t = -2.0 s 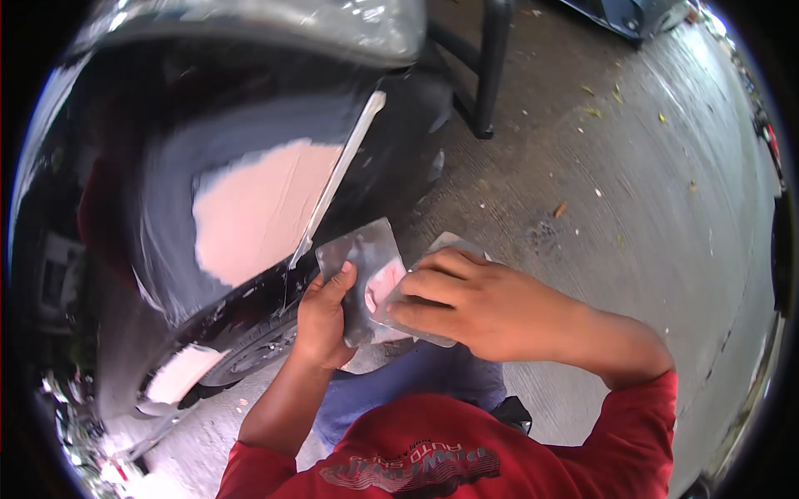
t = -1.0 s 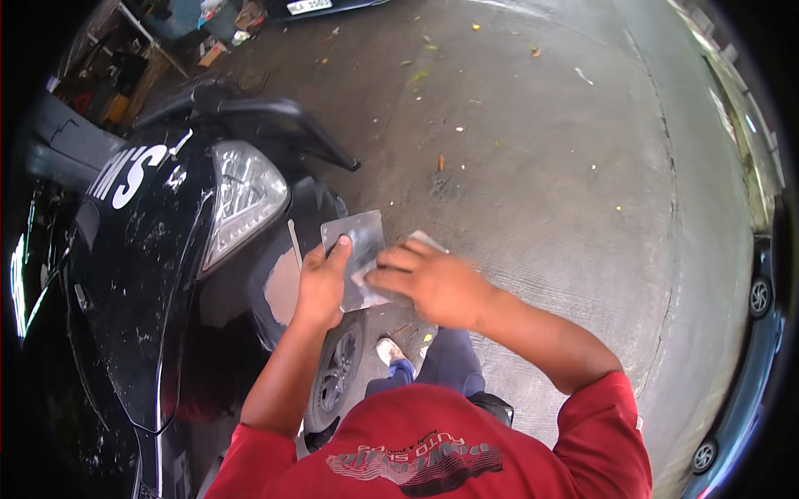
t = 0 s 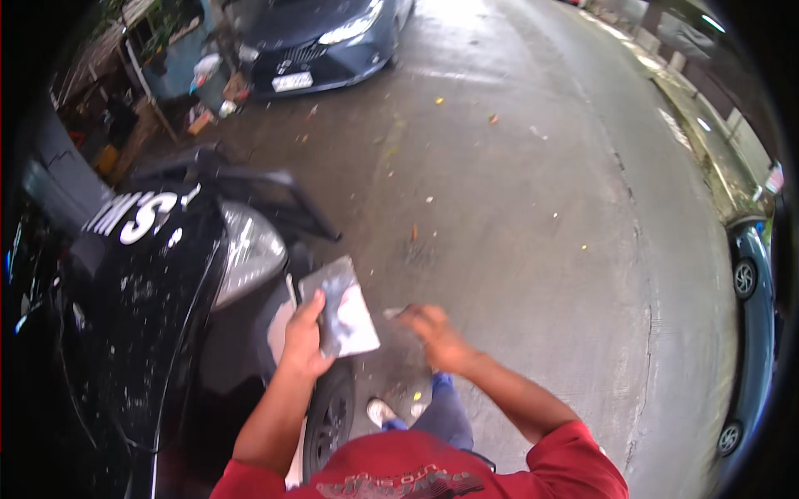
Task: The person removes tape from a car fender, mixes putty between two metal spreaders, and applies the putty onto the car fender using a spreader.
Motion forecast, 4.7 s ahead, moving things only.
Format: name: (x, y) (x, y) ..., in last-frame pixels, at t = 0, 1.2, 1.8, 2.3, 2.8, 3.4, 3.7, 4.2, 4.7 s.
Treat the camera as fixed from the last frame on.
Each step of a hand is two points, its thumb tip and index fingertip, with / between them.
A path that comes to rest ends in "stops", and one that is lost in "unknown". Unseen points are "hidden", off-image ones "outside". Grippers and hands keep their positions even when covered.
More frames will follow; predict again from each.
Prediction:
metal putty spreader: (340, 308) (320, 319) (318, 315) (314, 306) (320, 316) (324, 307) (316, 295) (334, 313) (330, 327)
metal putty spreader: (398, 313) (369, 332) (353, 321) (341, 328) (379, 303) (357, 324) (355, 331) (370, 313) (409, 272)
left hand: (321, 289)/(340, 286) (301, 298)/(319, 294) (306, 294)/(320, 294) (294, 295)/(309, 291) (300, 294)/(319, 294) (308, 283)/(323, 288) (294, 276)/(309, 273) (310, 286)/(338, 285) (314, 299)/(331, 299)
right hand: (430, 336)/(398, 313) (387, 353)/(357, 329) (360, 336)/(334, 327) (370, 342)/(328, 334) (396, 316)/(367, 304) (369, 337)/(337, 331) (392, 346)/(351, 335) (375, 337)/(347, 323) (421, 276)/(413, 243)

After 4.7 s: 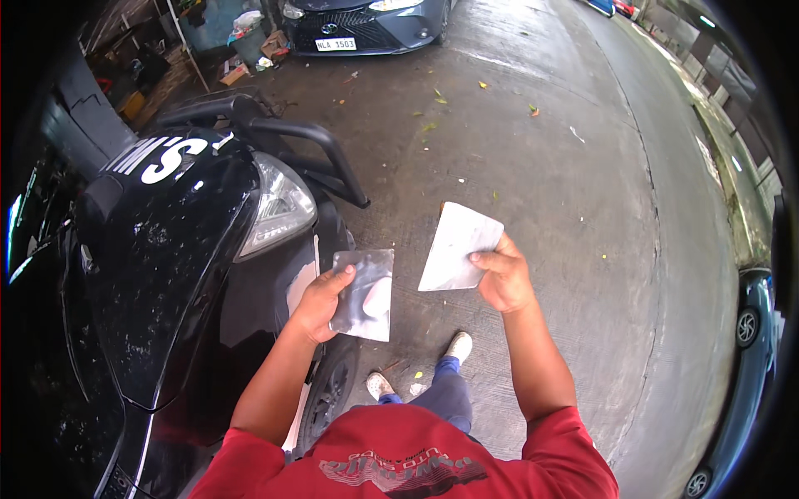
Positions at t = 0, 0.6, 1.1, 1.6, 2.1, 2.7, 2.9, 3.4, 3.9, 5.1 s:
metal putty spreader: (363, 293) (357, 278) (369, 264) (366, 255) (355, 253) (355, 269) (355, 271) (342, 251) (368, 259) (363, 273)
metal putty spreader: (458, 248) (457, 229) (461, 214) (443, 247) (386, 300) (410, 249) (382, 265) (390, 327) (398, 287) (399, 283)
left hand: (352, 261)/(368, 263) (346, 249)/(361, 252) (343, 241)/(360, 237) (338, 233)/(358, 227) (337, 242)/(361, 236) (344, 239)/(357, 242) (348, 236)/(361, 244) (323, 229)/(336, 230) (349, 242)/(371, 243) (345, 250)/(363, 249)
right hand: (471, 255)/(467, 219) (467, 247)/(459, 224) (471, 234)/(472, 201) (443, 268)/(441, 237) (402, 322)/(378, 298) (449, 260)/(413, 233) (412, 270)/(377, 255) (422, 318)/(387, 312) (415, 310)/(380, 283) (418, 299)/(379, 274)

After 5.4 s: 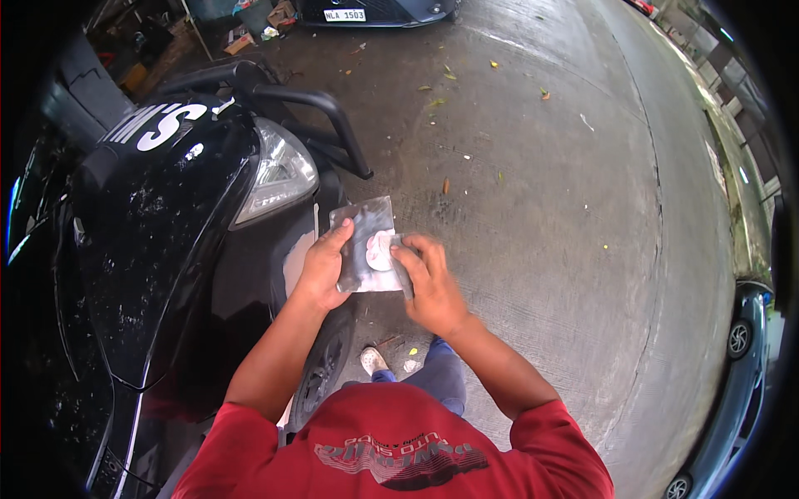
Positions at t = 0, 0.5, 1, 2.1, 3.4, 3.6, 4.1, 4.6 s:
metal putty spreader: (366, 245) (361, 248) (351, 231) (352, 239) (357, 264) (362, 268) (355, 264) (259, 152)
metal putty spreader: (403, 266) (400, 251) (371, 262) (371, 243) (434, 277) (402, 272) (391, 297) (355, 284)
left hand: (348, 218)/(370, 219) (351, 217)/(362, 222) (338, 215)/(354, 216) (343, 209)/(357, 217) (343, 237)/(360, 240) (348, 241)/(361, 245) (339, 234)/(355, 238) (263, 108)/(276, 124)
right hand: (416, 284)/(394, 249) (427, 260)/(391, 237) (395, 277)/(358, 250) (405, 257)/(362, 243) (452, 297)/(424, 269) (430, 294)/(393, 279) (411, 307)/(386, 298) (364, 289)/(358, 268)

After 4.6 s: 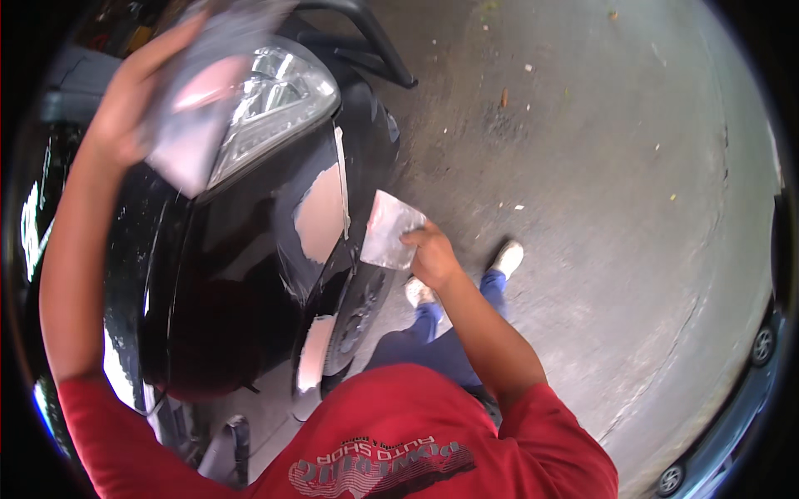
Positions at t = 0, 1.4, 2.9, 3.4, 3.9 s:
metal putty spreader: (206, 87) hidden (192, 135) (207, 134) (206, 137)
metal putty spreader: (392, 231) (334, 197) (340, 170) (311, 210) (354, 182)
left hand: (192, 25)/(227, 38) (93, 120)/(102, 111) (160, 67)/(204, 65) (167, 70)/(208, 68) (167, 65)/(209, 63)
right hand: (404, 239)/(397, 209) (335, 218)/(338, 182) (340, 185)/(342, 154) (311, 226)/(310, 183) (360, 194)/(359, 158)

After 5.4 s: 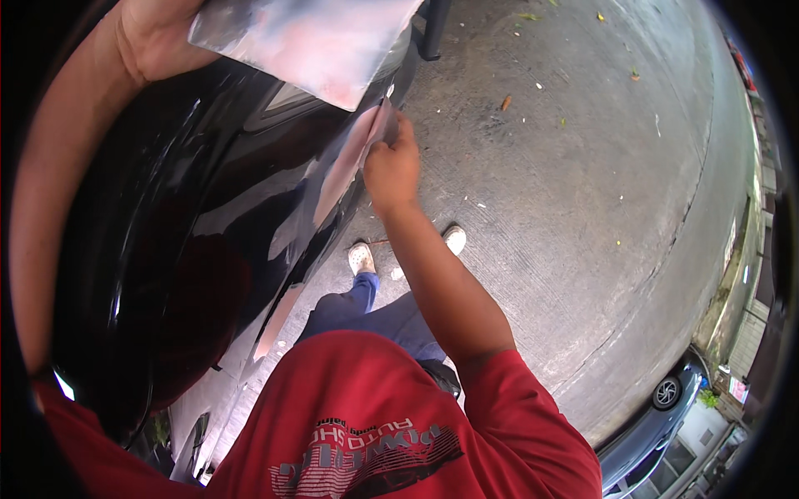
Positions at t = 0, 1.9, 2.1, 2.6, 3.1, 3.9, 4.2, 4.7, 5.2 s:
metal putty spreader: (310, 35) outside (319, 12) (585, 248) (501, 260) hidden hidden hidden hidden
metal putty spreader: (381, 130) (327, 210) (396, 245) (592, 366) (571, 316) (389, 223) (369, 192) (374, 164) (368, 156)
right hand: (380, 143)/(388, 108) (334, 238)/(342, 187) (406, 279)/(415, 228) (554, 376)/(588, 398) (555, 345)/(561, 334) (397, 235)/(396, 195) (376, 198)/(378, 163) (373, 156)/(381, 149) (363, 168)/(380, 141)

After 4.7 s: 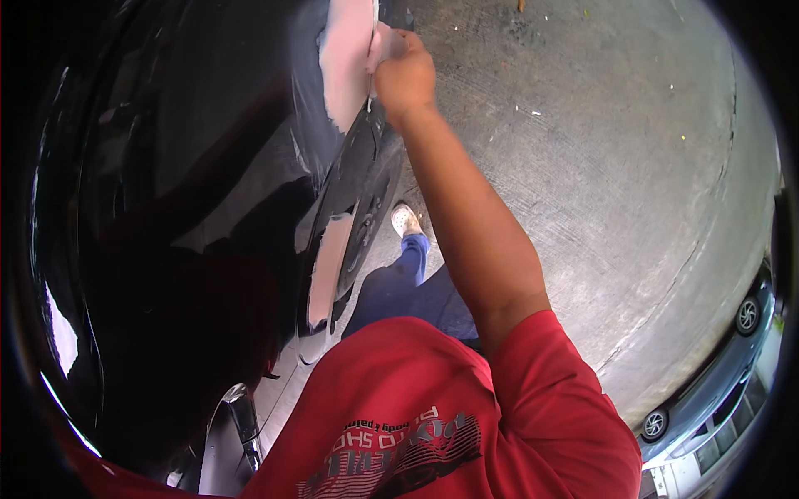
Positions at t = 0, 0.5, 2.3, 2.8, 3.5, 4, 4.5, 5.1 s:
metal putty spreader: hidden hidden hidden hidden hidden (682, 59) (549, 68) (539, 214)
metal putty spreader: (386, 49) (376, 43) (376, 62) (355, 85) (681, 194) (709, 212) (690, 173) (409, 111)
right hand: (380, 36)/(390, 34) (374, 53)/(384, 26) (378, 79)/(381, 45) (363, 106)/(367, 66) (661, 235)/(712, 186) (651, 240)/(728, 249) (650, 215)/(649, 167) (430, 110)/(435, 78)

